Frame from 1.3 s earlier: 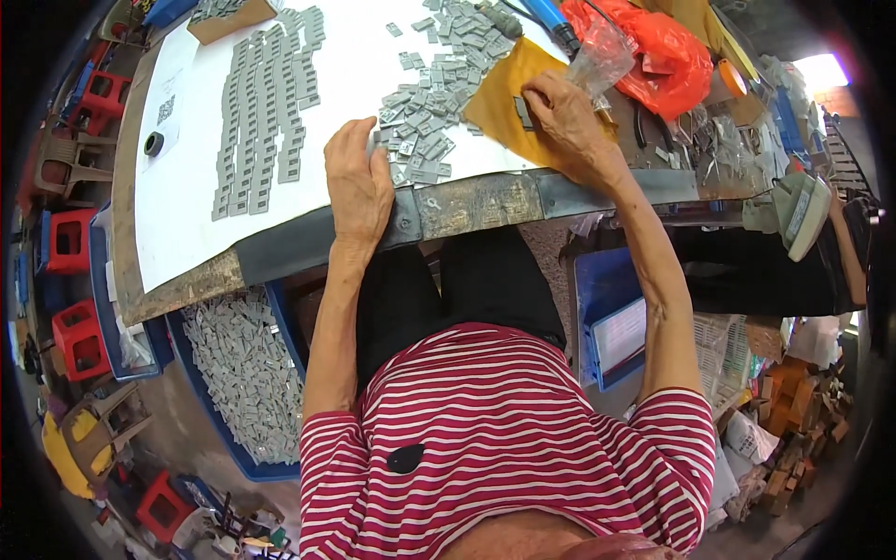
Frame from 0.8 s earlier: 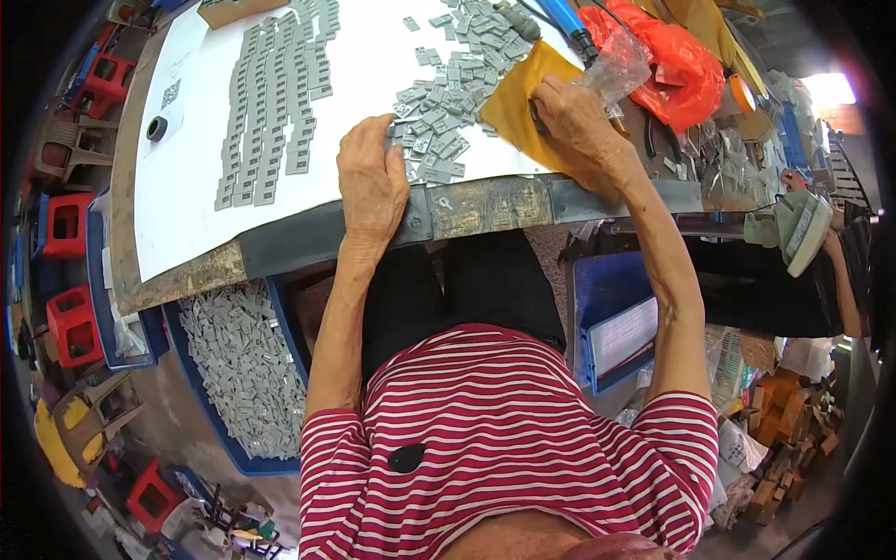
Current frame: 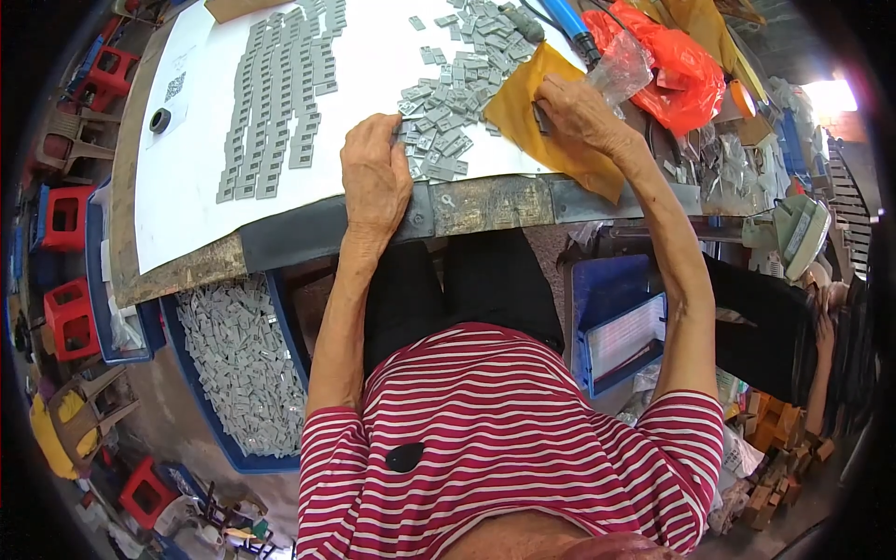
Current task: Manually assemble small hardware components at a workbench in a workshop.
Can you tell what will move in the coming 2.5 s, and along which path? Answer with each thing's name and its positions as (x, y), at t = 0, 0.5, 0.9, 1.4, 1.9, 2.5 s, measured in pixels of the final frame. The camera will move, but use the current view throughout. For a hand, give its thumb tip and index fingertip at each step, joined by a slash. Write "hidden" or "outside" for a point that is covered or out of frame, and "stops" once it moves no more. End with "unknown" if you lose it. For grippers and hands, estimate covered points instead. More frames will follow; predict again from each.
small grey rectangular plate: hidden hidden (402, 127) (409, 116) (399, 113) (454, 170)
tiny metal spring clip: hidden hidden hidden (497, 183) (487, 182) (467, 166)
left hand: (396, 148)/(396, 119) (398, 149)/(397, 121) (398, 144)/(398, 117) (403, 123)/(402, 106) (394, 116)/(395, 112) (439, 167)/(447, 161)
right hand: (543, 100)/(545, 96) (544, 101)/(544, 96) (553, 113)/(555, 126) (504, 183)/(502, 182) (492, 188)/(489, 189) (475, 167)/(470, 161)

